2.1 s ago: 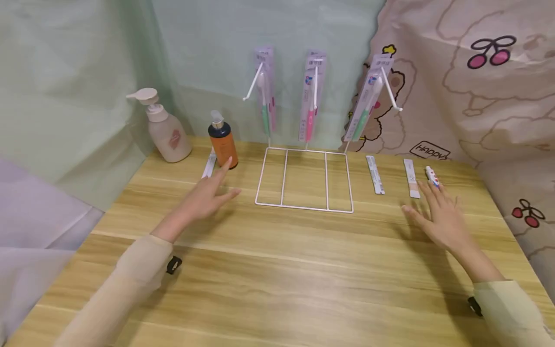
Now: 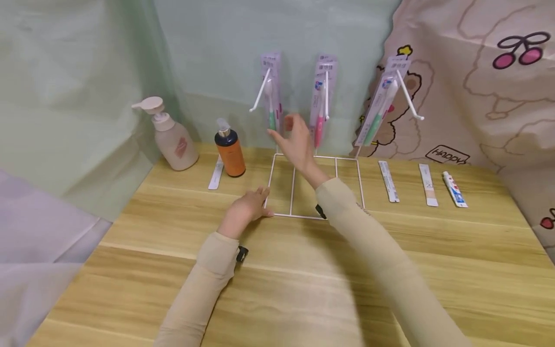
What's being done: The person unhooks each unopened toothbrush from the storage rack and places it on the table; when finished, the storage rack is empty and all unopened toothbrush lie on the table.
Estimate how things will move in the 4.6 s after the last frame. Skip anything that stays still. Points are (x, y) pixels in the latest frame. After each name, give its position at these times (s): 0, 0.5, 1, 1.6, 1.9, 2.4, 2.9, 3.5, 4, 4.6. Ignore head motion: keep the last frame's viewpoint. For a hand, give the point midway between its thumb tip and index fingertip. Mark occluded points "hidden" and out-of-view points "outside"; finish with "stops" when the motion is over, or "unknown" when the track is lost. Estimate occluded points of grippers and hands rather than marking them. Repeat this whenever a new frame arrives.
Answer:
green toothbrush in lilac packaging: (272, 97) (275, 97) (279, 102) (280, 113) (282, 118) (285, 134) (279, 150) (273, 159) (272, 161) (287, 191)
right hand: (266, 125) (264, 124) (276, 133) (282, 143) (286, 151) (291, 164) (283, 184) (276, 192) (273, 196) (284, 220)

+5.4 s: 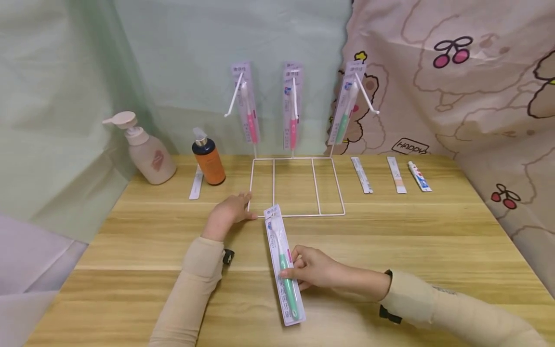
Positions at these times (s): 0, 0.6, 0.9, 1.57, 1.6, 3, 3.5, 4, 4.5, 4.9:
green toothbrush in lilac packaging: (284, 265) (273, 274) (266, 275) (256, 275) stops
pink toothbrush in lilac packaging: (246, 104) (246, 104) (246, 104) (246, 104) (246, 104) (246, 104) (246, 104) (246, 103) (248, 107) (253, 115)
right hand: (276, 272) (264, 281) (258, 282) (252, 284) (252, 284) (250, 151) (244, 130) (243, 130) (250, 140) (259, 147)

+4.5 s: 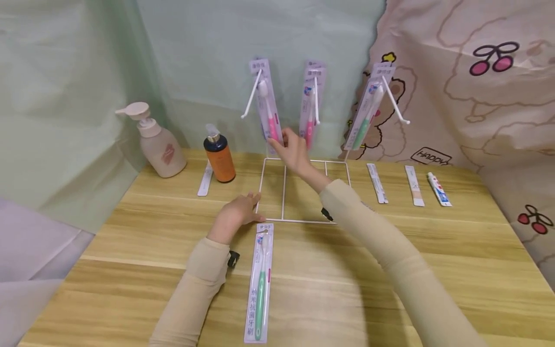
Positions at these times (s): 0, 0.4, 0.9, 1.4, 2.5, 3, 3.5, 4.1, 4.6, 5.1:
pink toothbrush in lilac packaging: (267, 107) (272, 116) (276, 128) (274, 146) (281, 184) (299, 258) (301, 286) (289, 282) (286, 284) (284, 283)
right hand: (263, 139) (273, 147) (284, 162) (285, 181) (281, 226) (290, 286) (291, 305) (281, 302) (279, 302) (283, 293)

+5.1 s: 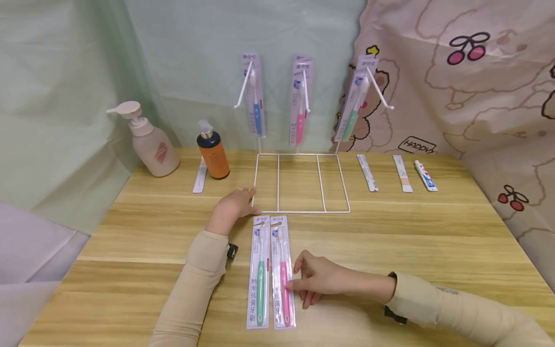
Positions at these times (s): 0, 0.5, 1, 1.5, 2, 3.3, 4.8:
blue toothbrush in lilac packaging: (254, 96) (254, 96) (254, 96) (254, 96) (254, 98) (263, 108) (263, 149)
right hand: (281, 280) (294, 211) (276, 169) (254, 146) (250, 131) (268, 144) (273, 186)

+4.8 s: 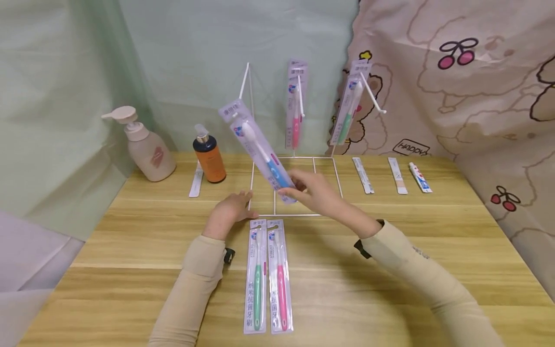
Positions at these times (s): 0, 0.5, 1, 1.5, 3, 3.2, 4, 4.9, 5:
blue toothbrush in lilac packaging: (259, 152) (254, 156) (257, 155) (278, 188) (311, 273) (307, 274) (302, 273) stops
right hand: (270, 188) (259, 196) (260, 201) (276, 228) (304, 294) (302, 297) (300, 297) (300, 193) (301, 176)

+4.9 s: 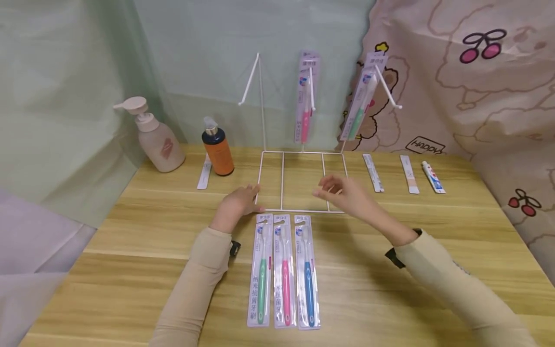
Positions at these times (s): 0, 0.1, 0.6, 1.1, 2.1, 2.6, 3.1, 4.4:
pink toothbrush in lilac packaging: (306, 100) (306, 100) (306, 100) (305, 102) (317, 108) (314, 122) (313, 137) (312, 160)
right hand: (308, 190) (310, 173) (309, 134) (298, 117) (309, 130) (305, 151) (302, 167) (299, 198)

